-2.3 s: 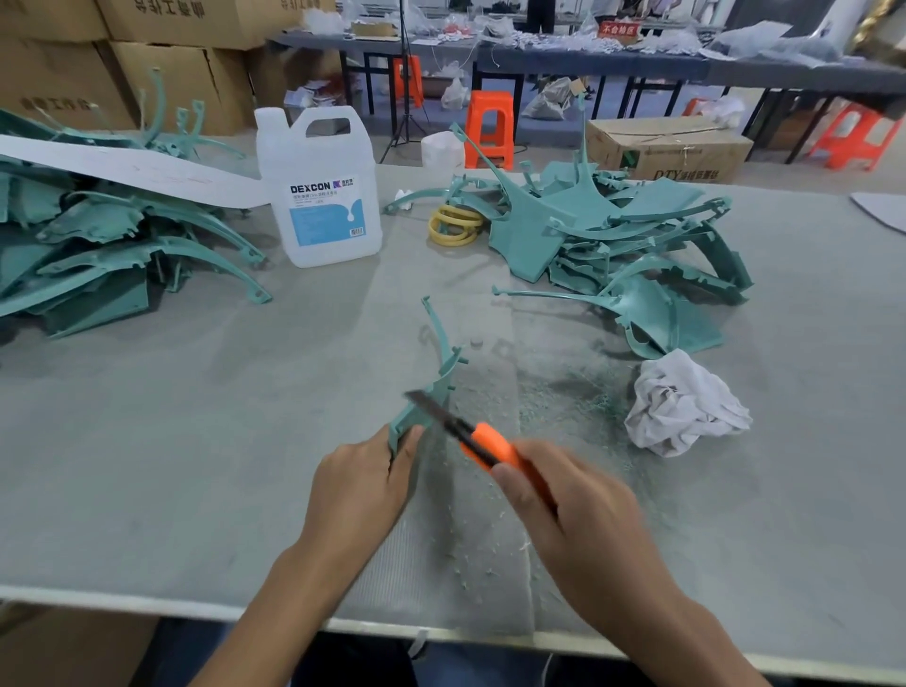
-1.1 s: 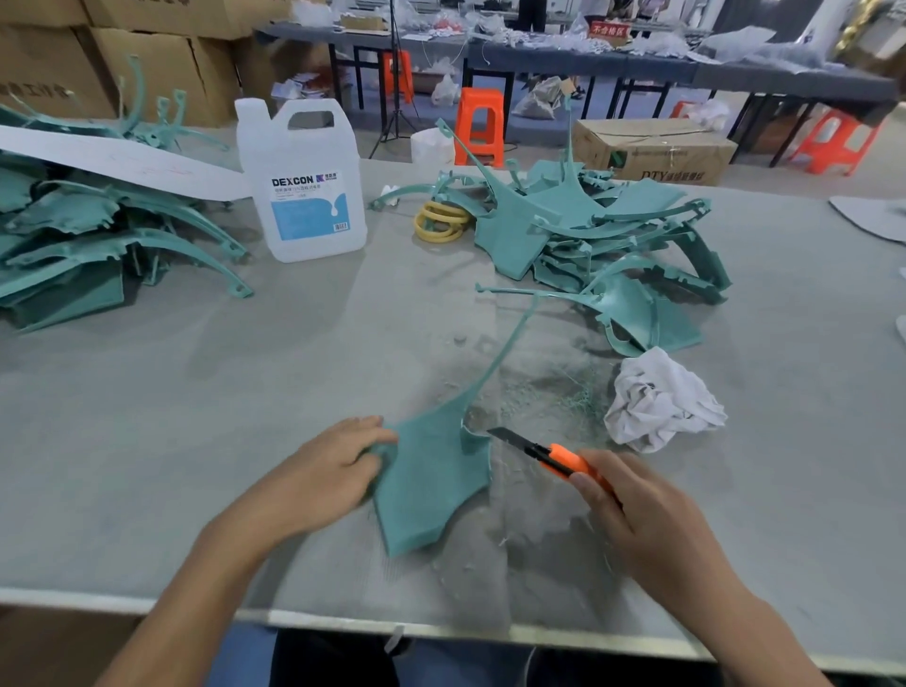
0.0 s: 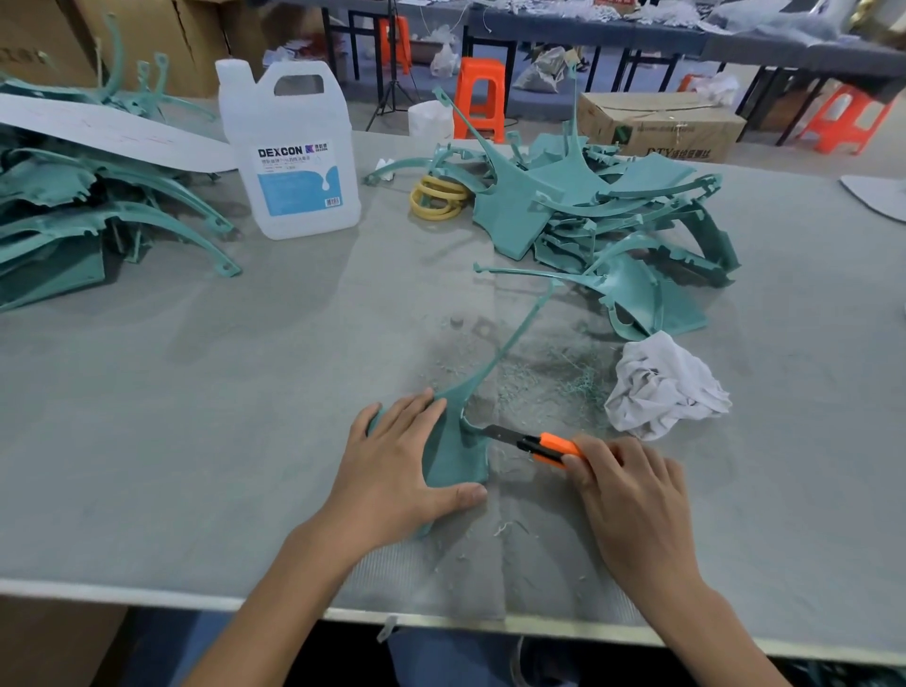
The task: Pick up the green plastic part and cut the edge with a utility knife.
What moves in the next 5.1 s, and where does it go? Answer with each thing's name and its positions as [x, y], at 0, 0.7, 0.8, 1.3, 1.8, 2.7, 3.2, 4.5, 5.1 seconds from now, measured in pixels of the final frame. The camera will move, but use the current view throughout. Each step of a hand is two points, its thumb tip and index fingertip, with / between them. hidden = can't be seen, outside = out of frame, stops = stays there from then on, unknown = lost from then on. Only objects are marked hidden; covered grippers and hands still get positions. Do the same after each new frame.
green plastic part with long curved arm: [453, 439] [453, 443] [453, 441] [450, 440] [450, 445] [460, 445] [462, 443] [466, 455] [465, 456]
orange and black utility knife: [555, 448] [568, 441] [567, 445] [538, 467] [541, 467] [538, 457] [554, 452] [544, 451] [541, 446]
left hand: [486, 486]/[442, 388] [479, 502]/[452, 395] [478, 504]/[455, 404] [473, 507]/[442, 404] [468, 513]/[443, 405] [501, 498]/[449, 388] [501, 499]/[437, 390] [515, 507]/[442, 431] [519, 503]/[443, 440]
right hand: [578, 455]/[582, 449] [592, 453]/[591, 441] [591, 457]/[590, 444] [567, 461]/[562, 456] [568, 462]/[567, 455] [564, 463]/[570, 466] [557, 457]/[577, 477] [550, 462]/[554, 456] [553, 448]/[532, 450]

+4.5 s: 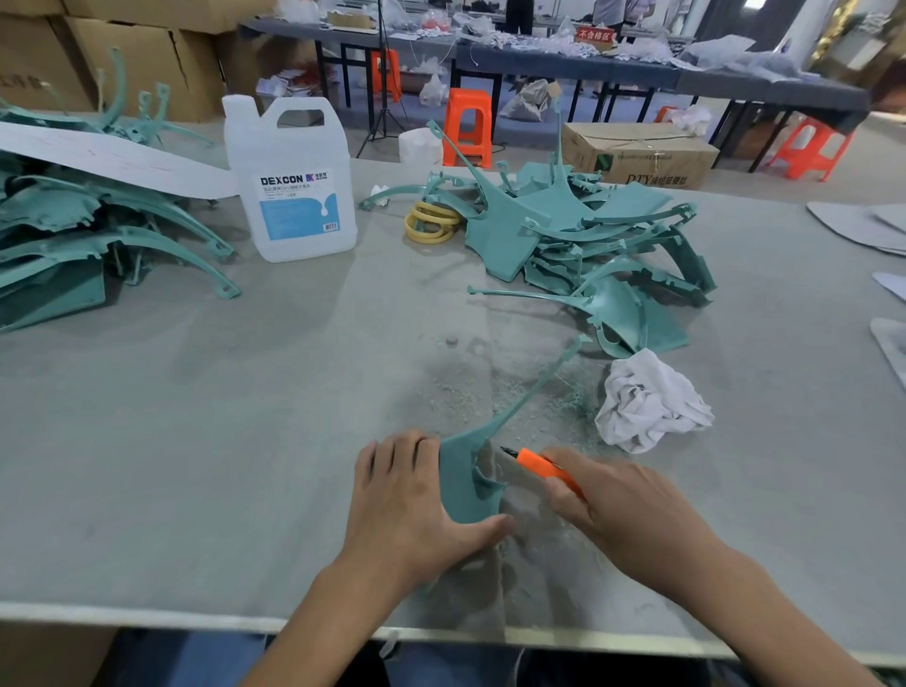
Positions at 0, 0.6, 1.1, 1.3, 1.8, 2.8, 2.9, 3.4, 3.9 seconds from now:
orange and black utility knife: [538, 465] [535, 460] [565, 449] [536, 488] [671, 405] [575, 438] [570, 434] [644, 337] [607, 321]
left hand: [511, 520]/[439, 448] [515, 515]/[440, 456] [513, 522]/[446, 454] [513, 519]/[441, 459] [515, 521]/[441, 448] [511, 520]/[442, 448] [512, 520]/[442, 446] [511, 518]/[451, 432] [496, 506]/[472, 429]
right hand: [544, 475]/[548, 470] [547, 462]/[526, 465] [558, 445]/[533, 443] [526, 483]/[502, 473] [663, 389]/[648, 405] [585, 461]/[570, 427] [590, 447]/[574, 421] [591, 354]/[616, 341] [563, 341]/[575, 336]

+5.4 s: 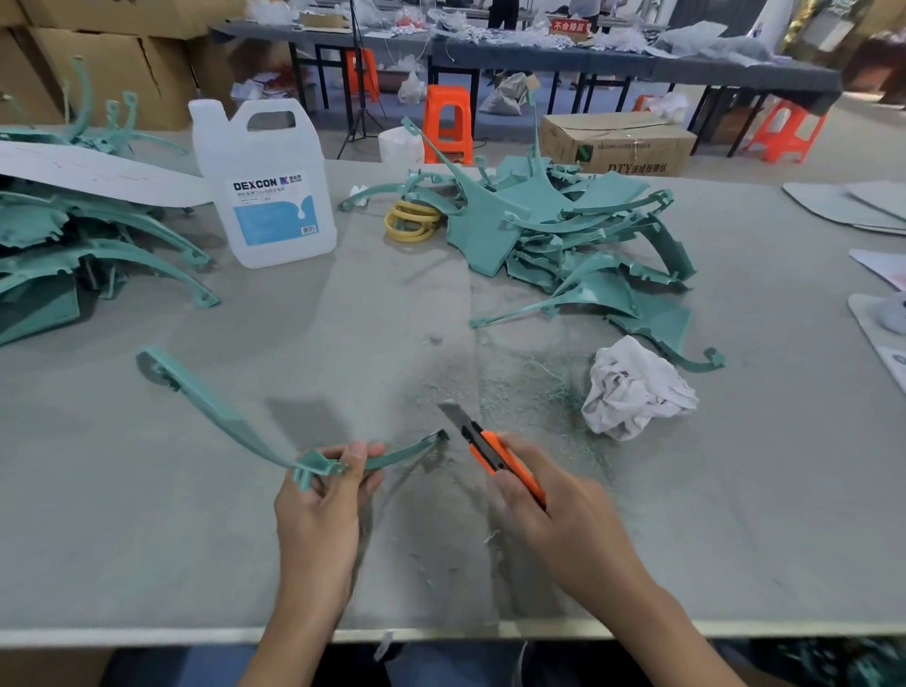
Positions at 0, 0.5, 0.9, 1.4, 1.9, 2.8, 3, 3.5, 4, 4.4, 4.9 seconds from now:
green plastic part with long curved arm: [276, 450] [275, 452] [277, 448] [280, 449] [280, 446] [350, 409] [375, 422] [337, 375] [395, 417] [395, 447] [400, 441]
orange and black utility knife: [495, 455] [499, 465] [485, 478] [487, 480] [483, 478] [578, 450] [630, 442] [541, 409] [481, 443] [482, 472] [505, 371]
left hand: [353, 445]/[364, 451] [360, 447]/[368, 454] [366, 449]/[373, 457] [366, 450]/[374, 456] [365, 454]/[371, 458] [401, 459]/[385, 438] [345, 471]/[296, 441] [304, 434]/[301, 370] [389, 472]/[356, 397] [392, 496]/[363, 419] [388, 490]/[358, 414]
right hand: [499, 475]/[492, 429] [503, 478]/[495, 436] [492, 488]/[484, 445] [499, 492]/[490, 452] [492, 492]/[486, 438] [515, 486]/[542, 465] [584, 446]/[602, 438] [529, 423]/[531, 450] [499, 461]/[524, 464] [499, 495]/[530, 477] [502, 375]/[537, 398]

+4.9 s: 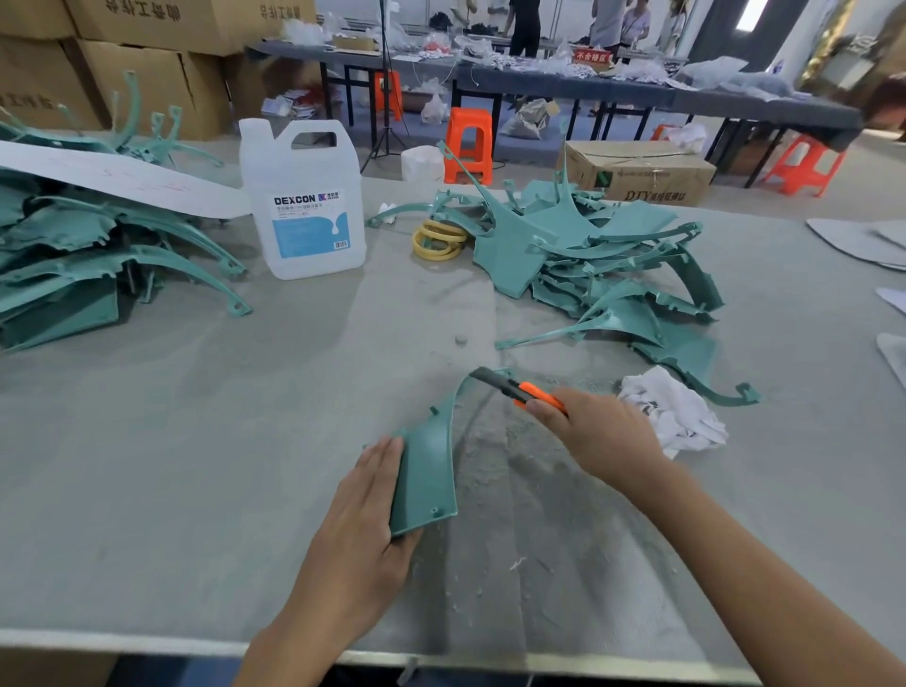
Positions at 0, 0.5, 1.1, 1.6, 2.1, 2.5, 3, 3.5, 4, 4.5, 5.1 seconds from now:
green plastic part with long curved arm: [429, 460] [427, 467] [432, 465] [426, 463] [422, 454] [424, 460] [429, 468] [415, 458] [389, 429] [370, 417] [381, 429]
orange and black utility knife: [534, 395] [515, 437] [540, 373] [513, 423] [511, 408] [560, 380] [511, 416] [543, 367] [439, 419] [531, 379] [435, 403]
left hand: [415, 509]/[389, 431] [416, 517]/[391, 434] [417, 518]/[395, 435] [413, 518]/[394, 436] [411, 510]/[389, 433] [413, 516]/[392, 432] [415, 522]/[393, 437] [411, 506]/[391, 432] [377, 464]/[382, 461] [358, 458]/[360, 499] [371, 473]/[381, 506]
right hand: [531, 399]/[565, 424] [522, 448]/[545, 469] [531, 373]/[570, 396] [512, 435]/[531, 466] [508, 410]/[535, 445] [555, 376]/[580, 409] [510, 415]/[547, 425] [541, 370]/[557, 396] [441, 428]/[459, 441] [532, 385]/[537, 401] [434, 410]/[455, 420]

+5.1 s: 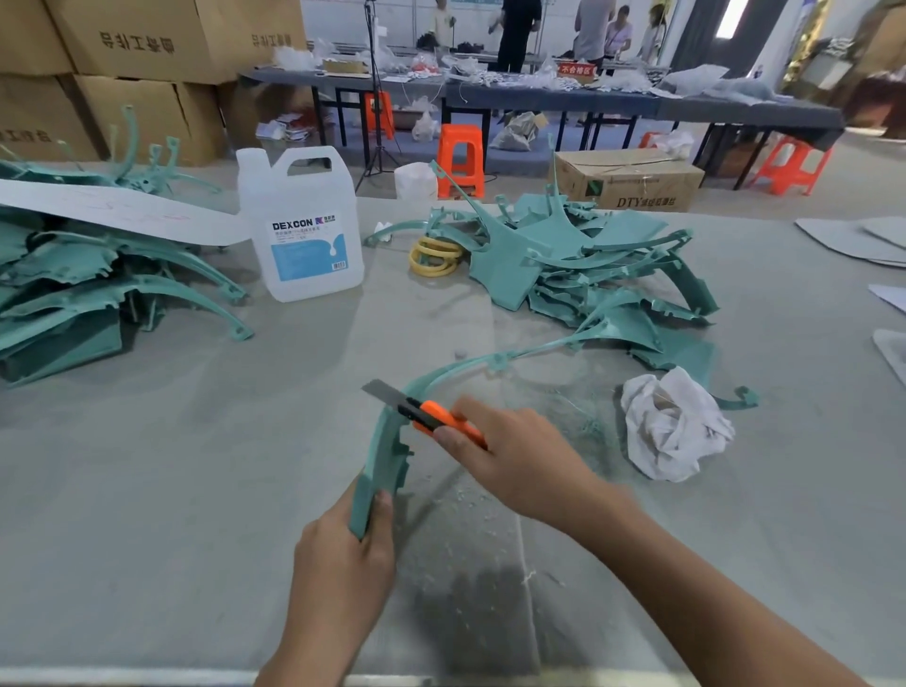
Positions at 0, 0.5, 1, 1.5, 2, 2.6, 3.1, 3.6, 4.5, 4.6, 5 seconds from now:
green plastic part with long curved arm: [386, 448] [400, 445] [402, 444] [416, 452] [431, 432] [428, 397] [451, 435] [449, 439] [443, 440] stops
orange and black utility knife: [439, 419] [519, 377] [525, 374] [552, 409] [549, 446] [521, 482] [516, 554] [503, 575] [501, 572] [483, 587] [489, 553]
left hand: [377, 492]/[389, 525] [386, 495]/[389, 494] [387, 493]/[389, 496] [412, 495]/[405, 435] [433, 504]/[382, 405] [499, 471]/[445, 364] [454, 375]/[438, 402] [428, 368]/[417, 407] [401, 378]/[415, 397] stops
right hand: [438, 426]/[459, 435] [515, 385]/[526, 402] [521, 384]/[536, 404] [533, 395]/[543, 417] [507, 442]/[515, 436] [495, 455]/[479, 462] [504, 539]/[496, 501] [485, 556]/[477, 529] [495, 561]/[484, 499] [471, 578]/[470, 508] [460, 553]/[497, 460]

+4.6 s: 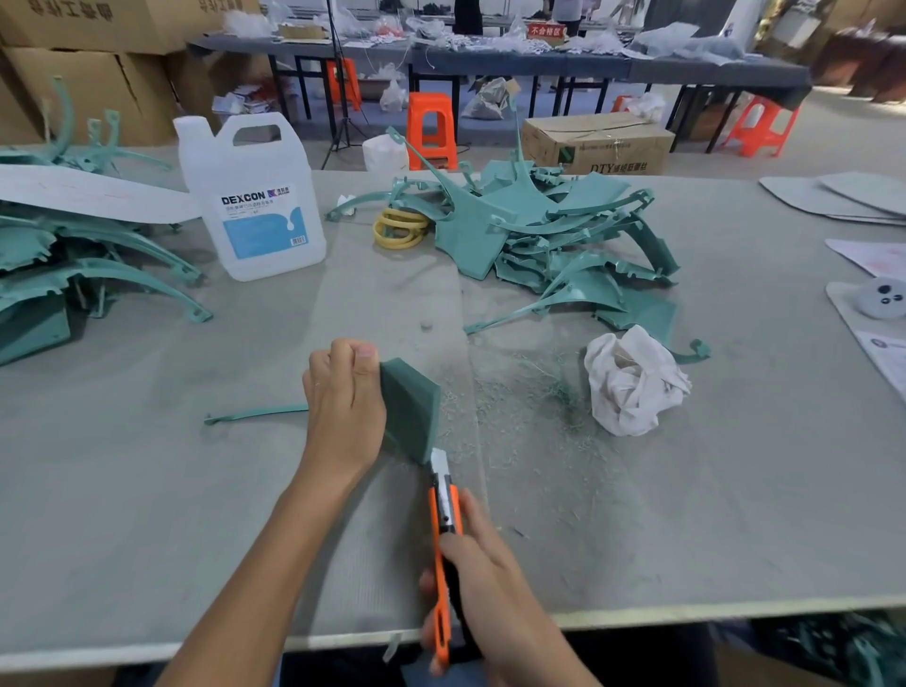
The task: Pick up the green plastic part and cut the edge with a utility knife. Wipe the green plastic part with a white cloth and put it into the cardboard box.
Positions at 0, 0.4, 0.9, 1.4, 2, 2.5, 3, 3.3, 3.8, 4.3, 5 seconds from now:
green plastic part with long curved arm: [405, 408] [402, 407] [404, 408] [402, 409] [404, 391] [427, 385] [417, 381] [414, 376] [399, 380] [394, 385] [388, 393]
orange and black utility knife: [447, 545] [440, 509] [442, 547] [441, 534] [518, 504] [527, 494] [507, 492] [479, 467] [488, 394] [487, 387] [490, 405]
left hand: [360, 349]/[375, 367] [358, 349]/[374, 373] [360, 350]/[375, 372] [358, 353]/[371, 375] [437, 391]/[386, 332] [419, 415]/[424, 373] [414, 420]/[411, 362] [397, 426]/[400, 416] [392, 412]/[391, 448] [390, 416]/[386, 449] [383, 426]/[399, 416]
right hand: [436, 538]/[433, 472] [412, 510]/[447, 419] [424, 533]/[441, 467] [424, 525]/[441, 452] [504, 493]/[526, 434] [517, 524]/[517, 468] [502, 509]/[489, 492] [491, 502]/[479, 477] [495, 416]/[491, 423] [486, 406]/[488, 415] [500, 414]/[508, 427]

